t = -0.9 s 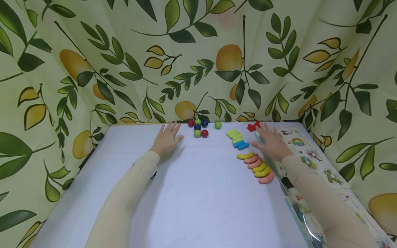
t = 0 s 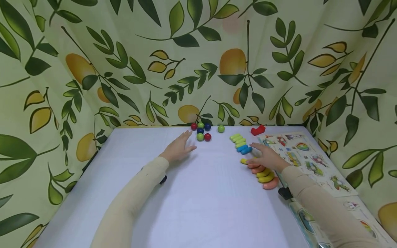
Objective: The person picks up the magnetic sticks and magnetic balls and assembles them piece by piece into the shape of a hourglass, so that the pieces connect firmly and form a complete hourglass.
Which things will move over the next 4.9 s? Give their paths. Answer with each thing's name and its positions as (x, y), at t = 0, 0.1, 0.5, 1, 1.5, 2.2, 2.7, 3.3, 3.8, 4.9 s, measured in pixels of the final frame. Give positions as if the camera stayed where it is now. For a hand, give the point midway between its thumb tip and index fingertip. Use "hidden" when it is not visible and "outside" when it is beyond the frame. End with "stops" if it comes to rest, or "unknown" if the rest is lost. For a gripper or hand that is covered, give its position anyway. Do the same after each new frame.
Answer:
green magnetic ball: (200, 137) (200, 137) (200, 137) (200, 137) (201, 137) (198, 153) (197, 156) (200, 158) (200, 157) (197, 152)
yellow curved magnetic stick: (247, 162) (247, 162) (247, 162) (246, 161) (241, 161) (218, 163) (213, 162) (212, 162) (210, 162) (207, 159)
left hand: (195, 139) (195, 139) (196, 135) (200, 135) (202, 136) (200, 153) (199, 154) (201, 157) (201, 157) (199, 153)
right hand: (251, 153) (251, 154) (251, 159) (247, 161) (242, 162) (219, 165) (216, 162) stops

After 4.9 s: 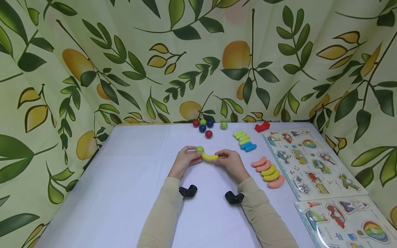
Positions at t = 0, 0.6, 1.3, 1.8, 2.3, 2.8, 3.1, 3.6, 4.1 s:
green magnetic ball: (200, 150) (199, 148) (194, 147) (193, 146) (193, 146) (193, 145) (195, 146) stops
red magnetic ball: (208, 134) (208, 134) (208, 134) (208, 134) (212, 140) (220, 151) (218, 154) stops
left hand: (201, 151) (201, 150) (196, 148) (195, 147) (195, 146) (195, 147) (196, 147) stops
right hand: (216, 158) (214, 157) (215, 135) (211, 131) (216, 139) (225, 151) (224, 153) stops

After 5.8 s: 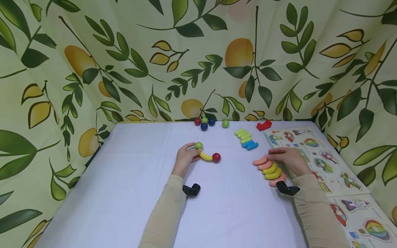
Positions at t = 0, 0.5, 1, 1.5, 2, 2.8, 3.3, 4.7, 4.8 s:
green magnetic ball: (198, 146) (198, 147) (198, 147) (198, 147) (199, 147) (198, 147) (198, 146) (188, 146) (188, 146)
yellow curved magnetic stick: (205, 157) (204, 158) (204, 158) (204, 158) (204, 158) (203, 158) (202, 158) (189, 158) (189, 157)
red magnetic ball: (216, 158) (215, 159) (215, 159) (216, 160) (216, 160) (214, 160) (211, 161) (198, 162) (198, 162)
pink curved magnetic stick: (261, 161) (260, 160) (257, 160) (237, 153) (227, 155) (224, 157) (223, 158) (209, 162) (209, 162)
left hand: (200, 148) (199, 149) (199, 150) (199, 150) (199, 150) (199, 151) (199, 152) (188, 152) (188, 152)
right hand: (271, 154) (267, 155) (260, 154) (242, 147) (230, 148) (229, 152) (230, 151) (203, 129) (204, 131)

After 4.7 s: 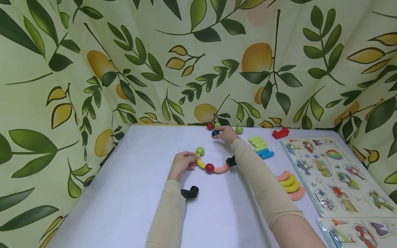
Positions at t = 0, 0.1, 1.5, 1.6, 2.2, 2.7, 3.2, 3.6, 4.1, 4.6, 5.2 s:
green magnetic ball: (200, 152) (200, 151) (206, 151) (206, 151) (211, 150) (213, 150) (210, 150) (210, 150) (210, 150) (211, 151) (210, 154)
yellow curved magnetic stick: (200, 163) (201, 163) (204, 157) (204, 157) (207, 156) (209, 155) (208, 161) (208, 161) (209, 162) (209, 163) (206, 165)
pink curved magnetic stick: (221, 169) (221, 169) (230, 170) (230, 168) (230, 171) (230, 172) (228, 171) (229, 171) (230, 172) (231, 173) (225, 178)
dark blue magnetic ball: (215, 134) (215, 137) (246, 158) (245, 159) (241, 165) (239, 165) (238, 163) (239, 164) (240, 164) (240, 165) (237, 172)
pink curved magnetic stick: (283, 176) (283, 176) (283, 176) (283, 176) (283, 176) (283, 176) (283, 176) (283, 176) (280, 177) (274, 176) (251, 166)
left hand: (200, 157) (200, 157) (230, 169) (231, 173) (230, 175) (230, 173) (208, 155) (209, 157) (209, 158) (210, 159) (208, 161)
right hand: (216, 134) (217, 136) (250, 154) (249, 155) (244, 161) (242, 162) (246, 161) (281, 162) (286, 169) (275, 167) (254, 156)

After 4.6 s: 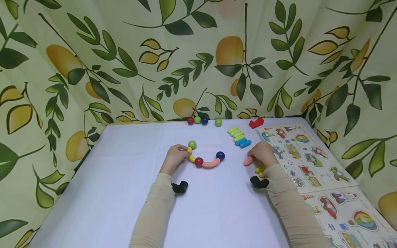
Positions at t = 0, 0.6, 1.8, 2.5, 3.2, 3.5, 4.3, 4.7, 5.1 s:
green magnetic ball: (192, 145) (191, 147) (196, 146) (201, 148) (204, 149) (205, 149) (207, 148) stops
yellow curved magnetic stick: (191, 156) (187, 158) (191, 156) (194, 155) (195, 155) (196, 156) (198, 152) stops
pink curved magnetic stick: (212, 164) (207, 170) (207, 170) (208, 172) (207, 173) (207, 173) (207, 171) (209, 168) (209, 168)
dark blue magnetic ball: (220, 156) (218, 162) (218, 163) (219, 165) (218, 166) (219, 166) (219, 164) (220, 161) (220, 161)
pink curved magnetic stick: (249, 161) (229, 153) (223, 153) (219, 153) (218, 154) (216, 154) (216, 153) (216, 149) (217, 149)
right hand: (252, 155) (233, 145) (225, 150) (222, 151) (219, 153) (219, 153) (221, 155) (226, 148) (251, 140)

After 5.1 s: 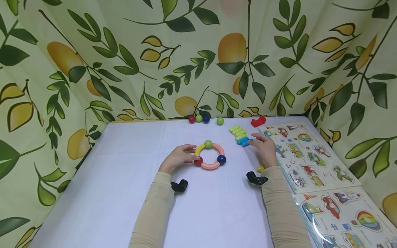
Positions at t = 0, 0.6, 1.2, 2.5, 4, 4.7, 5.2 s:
short blue magnetic stick: (246, 143) (246, 143) (241, 146) (210, 138) stops
right hand: (253, 138) (250, 142) (245, 146) (213, 139) (244, 138) (245, 142) (244, 147)

